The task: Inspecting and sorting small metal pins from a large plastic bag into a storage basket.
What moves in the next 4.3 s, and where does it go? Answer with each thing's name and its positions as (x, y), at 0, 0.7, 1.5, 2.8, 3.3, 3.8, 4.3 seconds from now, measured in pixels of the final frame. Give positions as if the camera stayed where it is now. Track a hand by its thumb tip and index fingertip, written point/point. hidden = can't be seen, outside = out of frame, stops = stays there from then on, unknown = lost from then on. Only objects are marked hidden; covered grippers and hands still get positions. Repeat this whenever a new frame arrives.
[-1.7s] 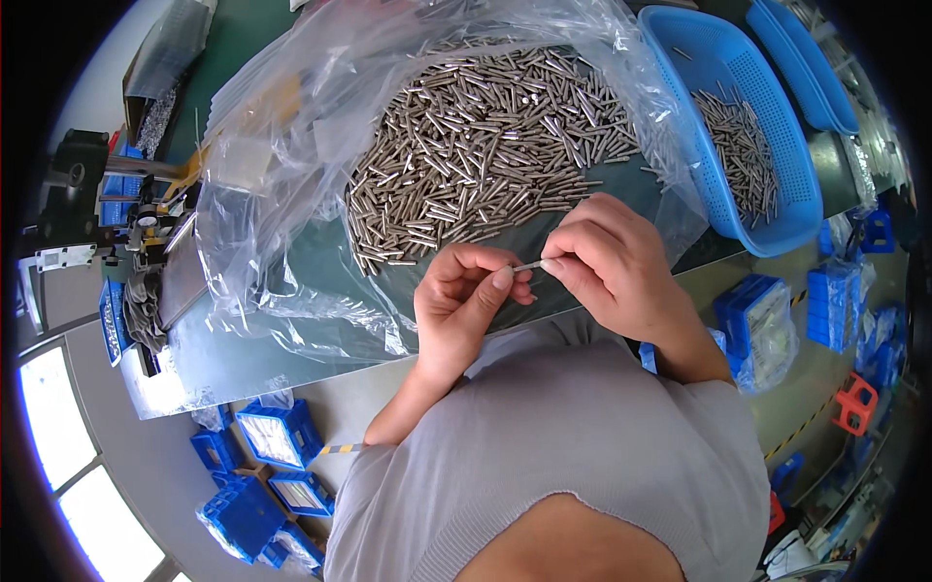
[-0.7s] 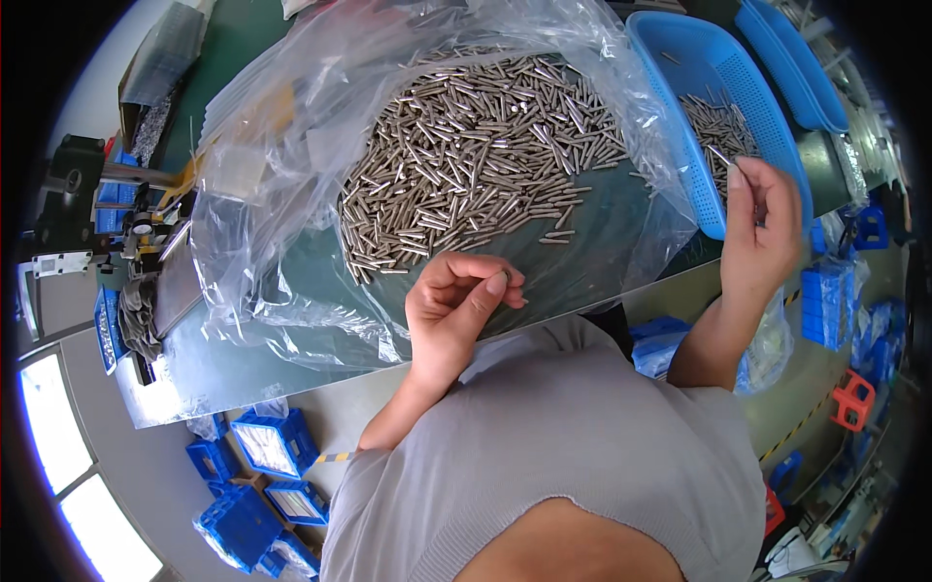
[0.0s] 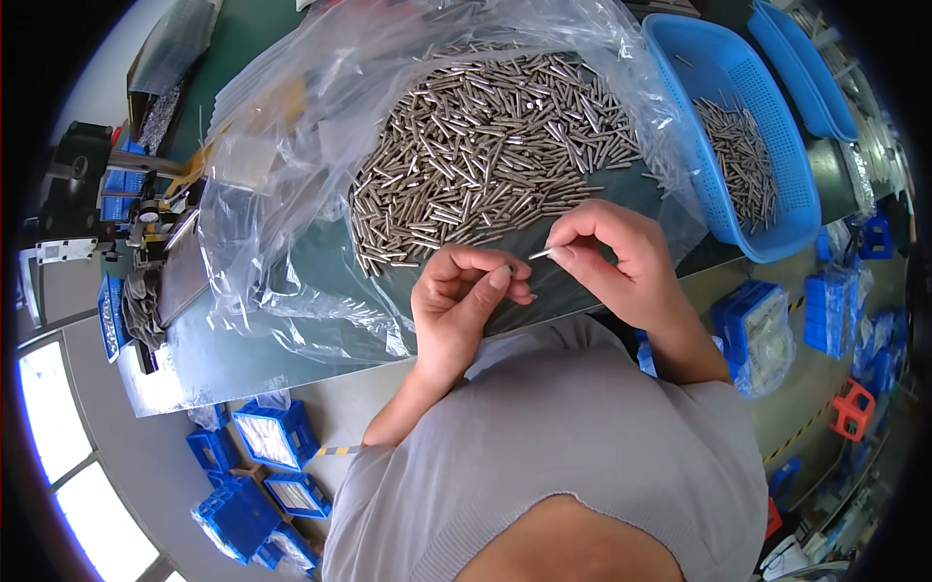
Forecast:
small metal pin: (542, 255) (514, 269) (519, 269) hidden hidden hidden hidden
right hand: (560, 250)/(563, 241) (523, 266)/(527, 257) (533, 265)/(538, 259) (566, 246)/(566, 232) (569, 245)/(576, 241) (560, 238)/(567, 237) (527, 262)/(531, 255)

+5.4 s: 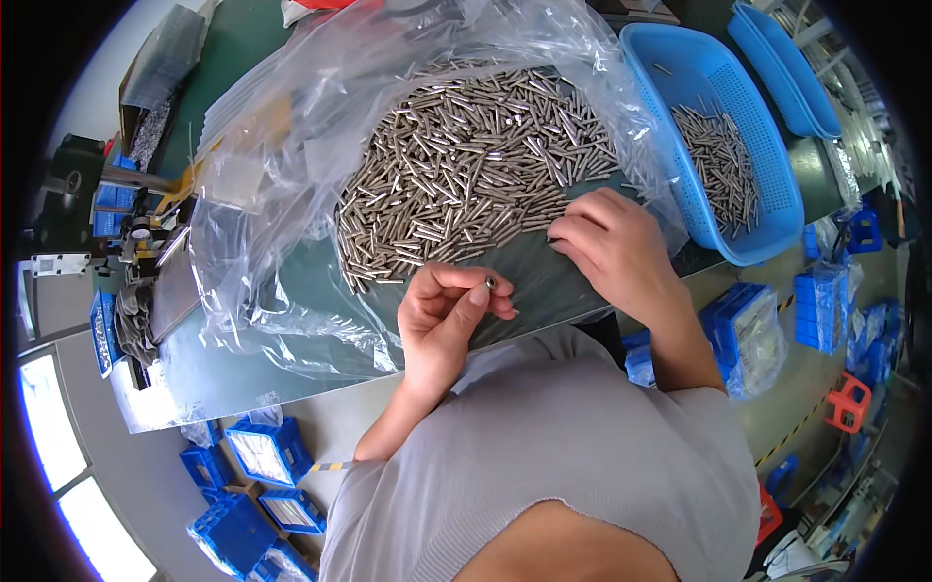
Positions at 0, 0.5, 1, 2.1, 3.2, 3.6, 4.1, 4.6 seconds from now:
small metal pin: hidden (527, 261) (498, 282) hidden hidden hidden hidden hidden
small metal pin: hidden hidden hidden hidden (525, 267) (511, 275) (500, 286) (710, 163)
right hand: (566, 244)/(565, 237) (543, 264)/(545, 255) (512, 274)/(511, 269) (578, 232)/(583, 221) (540, 261)/(548, 249) (527, 268)/(537, 258) (506, 287)/(519, 273) (706, 182)/(717, 178)

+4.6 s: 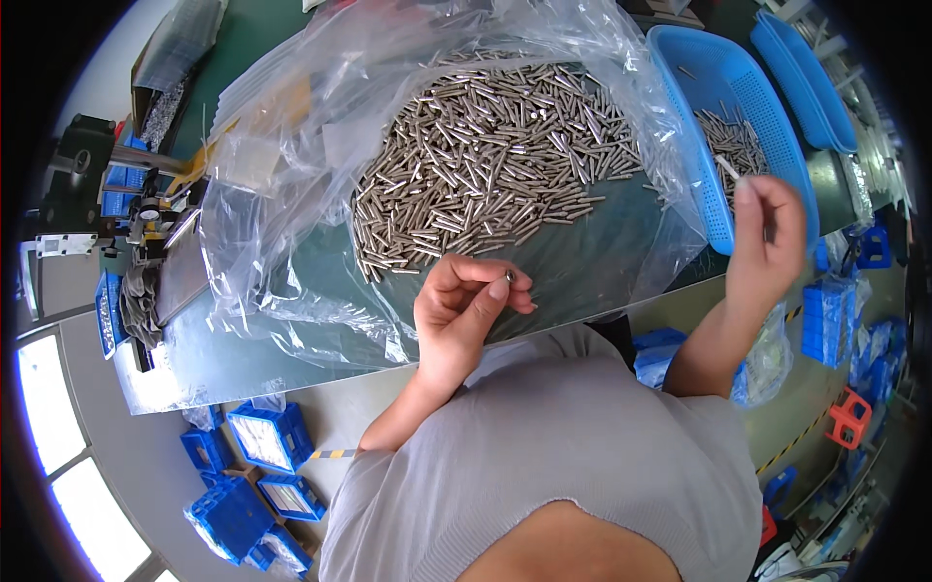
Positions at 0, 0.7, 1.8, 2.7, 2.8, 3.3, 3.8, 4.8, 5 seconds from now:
small metal pin: hidden hidden hidden (556, 259) (556, 258) (533, 273) (522, 285) hidden hidden
right hand: (725, 187)/(736, 184) (541, 258)/(545, 252) (576, 251)/(579, 245) (572, 260)/(573, 247) (571, 261)/(574, 250) (551, 270)/(561, 257) (530, 291)/(541, 277) (548, 243)/(548, 234) (547, 243)/(550, 236)

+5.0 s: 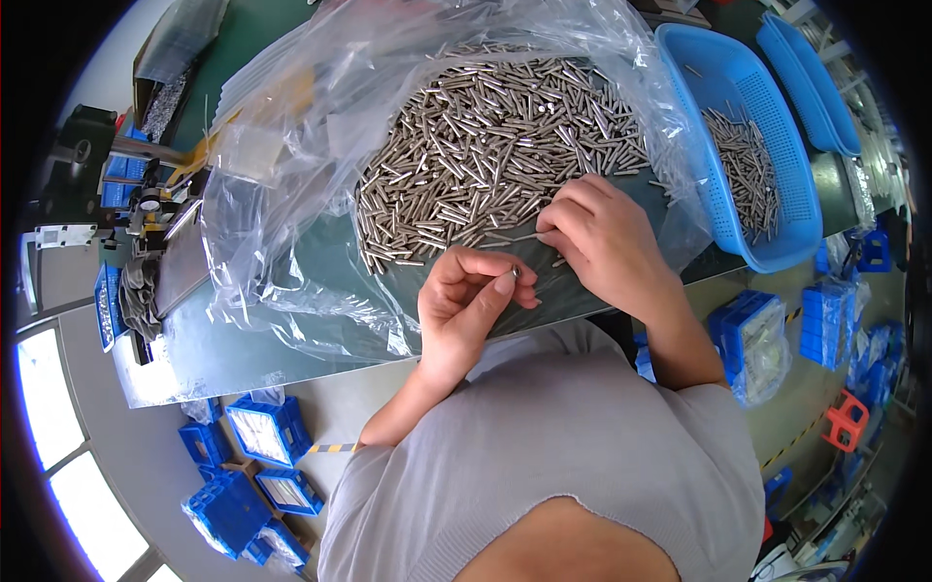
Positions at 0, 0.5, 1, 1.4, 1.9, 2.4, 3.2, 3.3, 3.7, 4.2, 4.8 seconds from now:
small metal pin: (530, 236) (531, 273) (594, 235) hidden hidden hidden hidden hidden hidden hidden hidden
small metal pin: hidden hidden (562, 259) (562, 259) (558, 259) (521, 271) hidden hidden hidden hidden hidden
small metal pin: hidden hidden (563, 246) (563, 246) (563, 246) (563, 246) (563, 246) (563, 246) (552, 253) (531, 268) (685, 197)
right hand: (554, 237)/(557, 231) (545, 267)/(552, 257) (624, 237)/(636, 231) (610, 258)/(617, 248) (567, 255)/(574, 252) (532, 267)/(537, 261) (623, 237)/(629, 222) (584, 254)/(588, 243) (565, 249)/(566, 244) (541, 264)/(546, 257) (705, 209)/(714, 202)

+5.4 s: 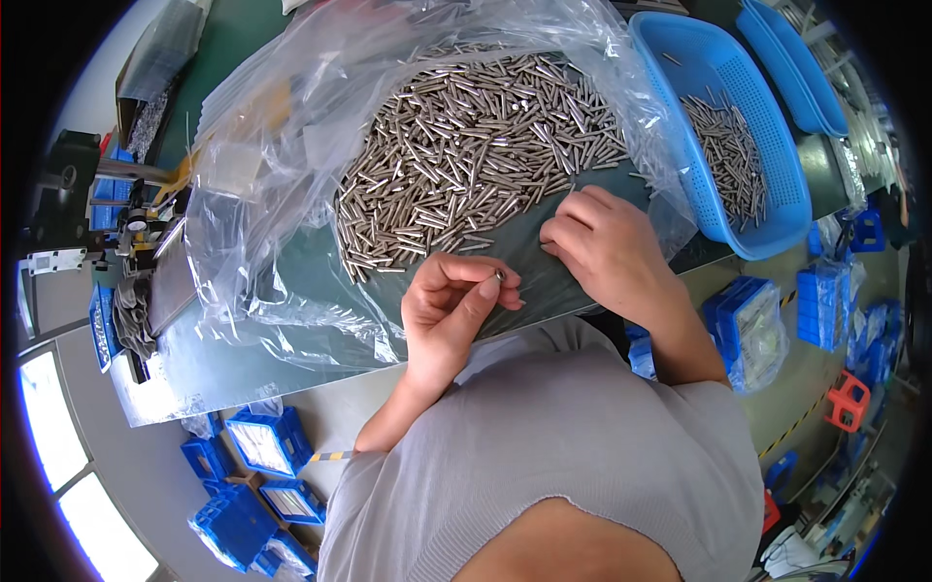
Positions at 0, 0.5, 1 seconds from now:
small metal pin: (534, 254) (510, 269) (514, 268)
right hand: (555, 245)/(558, 238) (524, 264)/(526, 256) (543, 256)/(548, 248)

